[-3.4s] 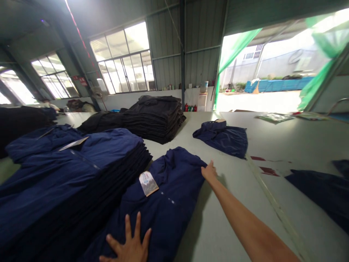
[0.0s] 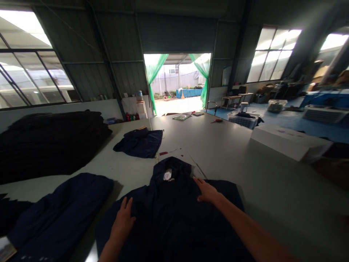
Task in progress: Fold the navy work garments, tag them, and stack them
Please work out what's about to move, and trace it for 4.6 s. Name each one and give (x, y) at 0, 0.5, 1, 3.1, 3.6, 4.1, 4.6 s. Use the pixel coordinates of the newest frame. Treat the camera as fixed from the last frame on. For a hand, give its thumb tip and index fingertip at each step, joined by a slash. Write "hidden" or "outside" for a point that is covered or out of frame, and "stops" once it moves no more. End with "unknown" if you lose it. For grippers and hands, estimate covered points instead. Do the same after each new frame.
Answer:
navy hooded work jacket: (173, 226) (170, 229) (167, 244) outside (184, 250) outside outside
left hand: (130, 219)/(132, 200) (138, 246)/(133, 203) unknown
right hand: (201, 201)/(195, 179) (200, 225)/(191, 186) (196, 178)/(190, 176) outside/(190, 246) (216, 246)/(207, 220) outside outside/(162, 259)

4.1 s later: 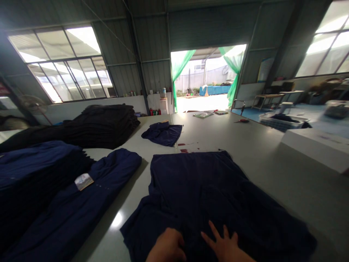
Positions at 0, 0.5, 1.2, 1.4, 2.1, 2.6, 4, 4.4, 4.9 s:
navy hooded work jacket: (196, 207) (199, 207) (206, 210) (204, 209) (194, 208) (186, 207) (200, 210) (185, 214) (188, 220)
left hand: (183, 257)/(187, 240) (159, 223)/(163, 219) (179, 235)/(174, 201) (155, 231)/(166, 223) (172, 222)/(167, 205) (187, 213)/(186, 197) (185, 186)/(178, 178) (145, 218)/(142, 201) (169, 224)/(161, 208)
right hand: outside/(201, 232) (174, 228)/(175, 206) (211, 203)/(210, 181) (222, 193)/(217, 175) (208, 208)/(206, 194) (220, 209)/(210, 190) (229, 191)/(220, 174) (215, 208)/(210, 196) (214, 218)/(211, 202)

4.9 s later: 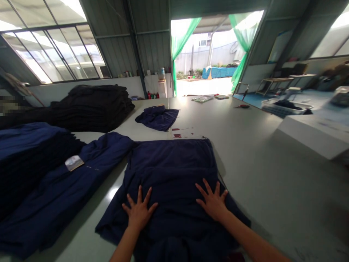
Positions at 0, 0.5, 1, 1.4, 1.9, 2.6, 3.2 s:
navy hooded work jacket: (173, 198) (174, 188) (174, 185) (172, 184) (172, 183) (171, 184) (171, 180)
left hand: (155, 202)/(149, 188) (171, 226)/(170, 205) (153, 251)/(170, 230) (147, 187)/(144, 185) (149, 202)/(144, 190) (166, 213)/(171, 209) (164, 201)/(169, 200)
right hand: (198, 197)/(197, 183) (192, 207)/(186, 193) (208, 240)/(190, 234) (193, 186)/(195, 177) (192, 197)/(189, 191) (185, 217)/(181, 216) (179, 208)/(175, 203)

